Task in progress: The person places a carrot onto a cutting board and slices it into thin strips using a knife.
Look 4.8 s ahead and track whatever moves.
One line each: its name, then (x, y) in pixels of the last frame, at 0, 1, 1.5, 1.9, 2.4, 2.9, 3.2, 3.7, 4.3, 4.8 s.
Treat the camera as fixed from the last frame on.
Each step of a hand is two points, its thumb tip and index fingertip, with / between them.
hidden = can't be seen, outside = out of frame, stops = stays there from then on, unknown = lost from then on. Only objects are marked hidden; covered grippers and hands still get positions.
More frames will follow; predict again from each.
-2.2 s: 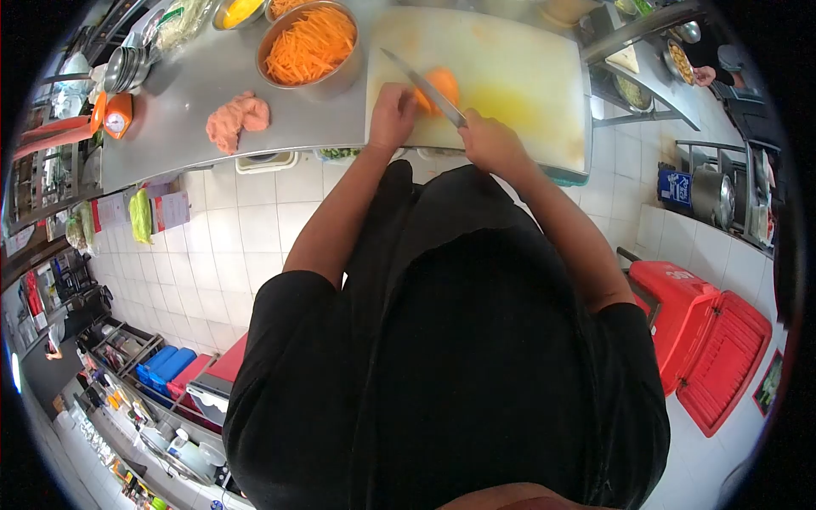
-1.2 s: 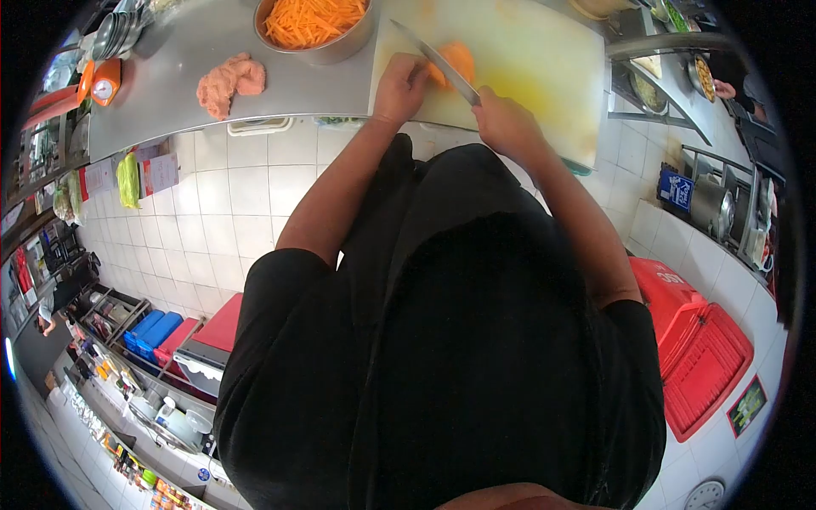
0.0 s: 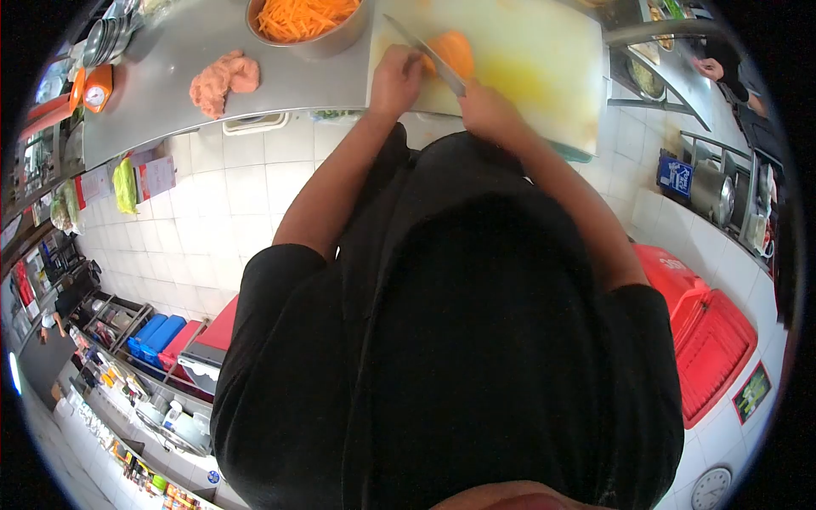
right hand: (461, 104)/(466, 101) (475, 102)/(484, 98) (471, 92)/(479, 86) (471, 97)/(477, 91) (461, 106)/(467, 100) (459, 103)/(465, 96) (462, 106)/(464, 103) (473, 94)/(479, 88) stops

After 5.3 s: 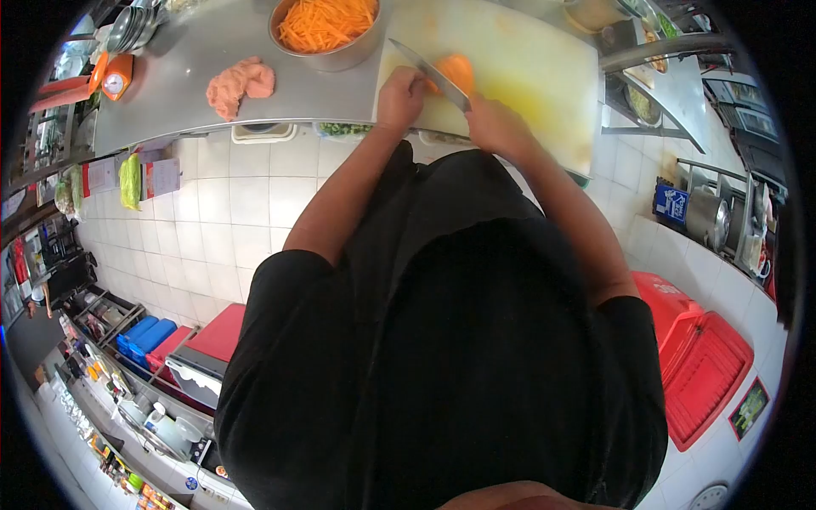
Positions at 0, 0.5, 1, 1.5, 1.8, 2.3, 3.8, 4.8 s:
kitchen knife: (442, 83) (438, 86) (517, 84) (521, 106) (520, 107) (534, 116) (556, 134) (555, 125)
left hand: (421, 81)/(421, 75) (423, 83)/(424, 76) (429, 84)/(428, 68) (431, 88)/(431, 67) (438, 90)/(442, 68) (437, 90)/(440, 74) (523, 116)/(523, 109) (522, 115)/(523, 106)
right hand: (467, 116)/(475, 112) (456, 120)/(463, 116) (519, 119)/(526, 121) (522, 145)/(526, 145) (523, 147)/(525, 146) (540, 158)/(543, 156) (576, 186)/(570, 147) (580, 175)/(568, 135)

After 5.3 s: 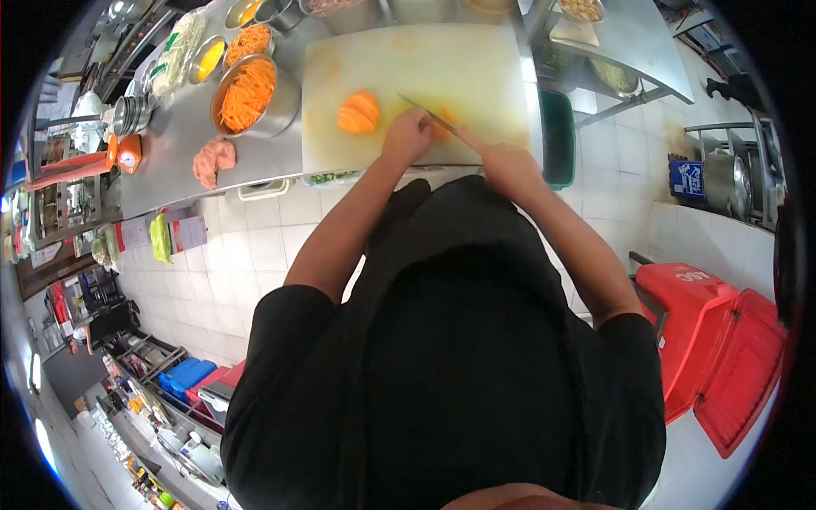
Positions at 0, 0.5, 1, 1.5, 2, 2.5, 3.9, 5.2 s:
left hand: (428, 129)/(426, 125) (429, 130)/(428, 126) (426, 131)/(423, 127) (424, 128)/(422, 126) (424, 129)/(420, 130) (424, 130)/(423, 128) (356, 134)/(344, 117) (356, 136)/(342, 132)
right hand: (492, 168)/(461, 132) (489, 172)/(460, 134) (487, 168)/(457, 129) (487, 168)/(457, 133) (481, 166)/(452, 130) (483, 166)/(453, 127) (473, 146)/(456, 108) (478, 146)/(463, 108)

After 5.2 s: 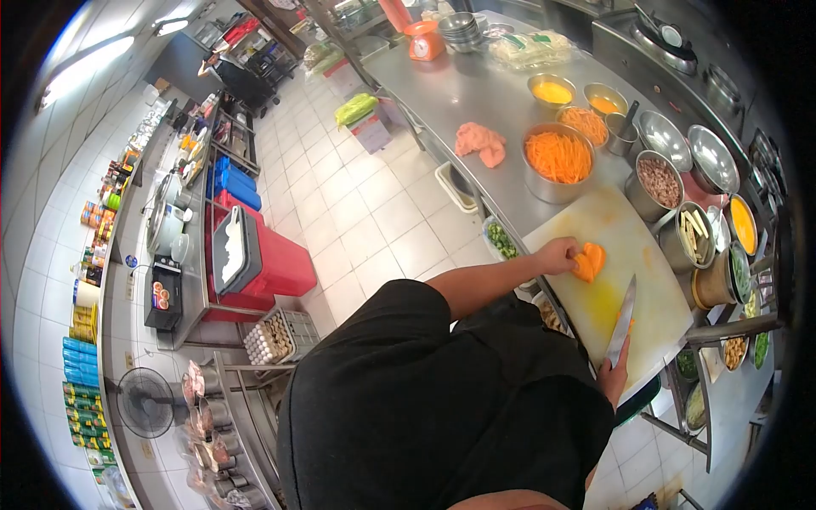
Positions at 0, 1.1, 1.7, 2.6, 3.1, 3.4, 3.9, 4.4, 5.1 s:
kitchen knife: (622, 326) (615, 325) (617, 324) (615, 325) (612, 330) (610, 329) (608, 327) (608, 324) (606, 312)
left hand: (573, 269)/(571, 256) (593, 303)/(593, 293) (601, 305)/(608, 294) (595, 314)/(604, 304) (593, 310)/(598, 308) stops
right hand: (610, 361)/(631, 334) (603, 361)/(624, 333) (604, 359)/(623, 337) (601, 365)/(621, 338) (601, 367)/(619, 336) (597, 363)/(613, 330) (598, 365)/(614, 329) (597, 367)/(614, 329) (590, 365)/(608, 329)

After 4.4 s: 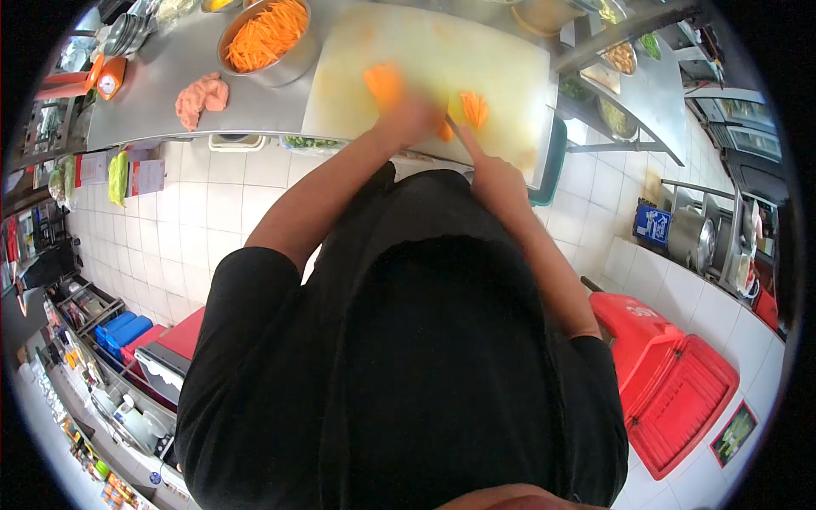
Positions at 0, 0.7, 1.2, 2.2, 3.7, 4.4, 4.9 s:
kitchen knife: (454, 126) (443, 116) (438, 111) (441, 117) stops
stack of carrot slices: (442, 126) (441, 123) (438, 120) (442, 120) (445, 115) stops
right hand: (483, 173)/(466, 125) (475, 174)/(459, 128) (472, 166)/(458, 120) (470, 161)/(457, 117) (475, 173)/(458, 127) stops

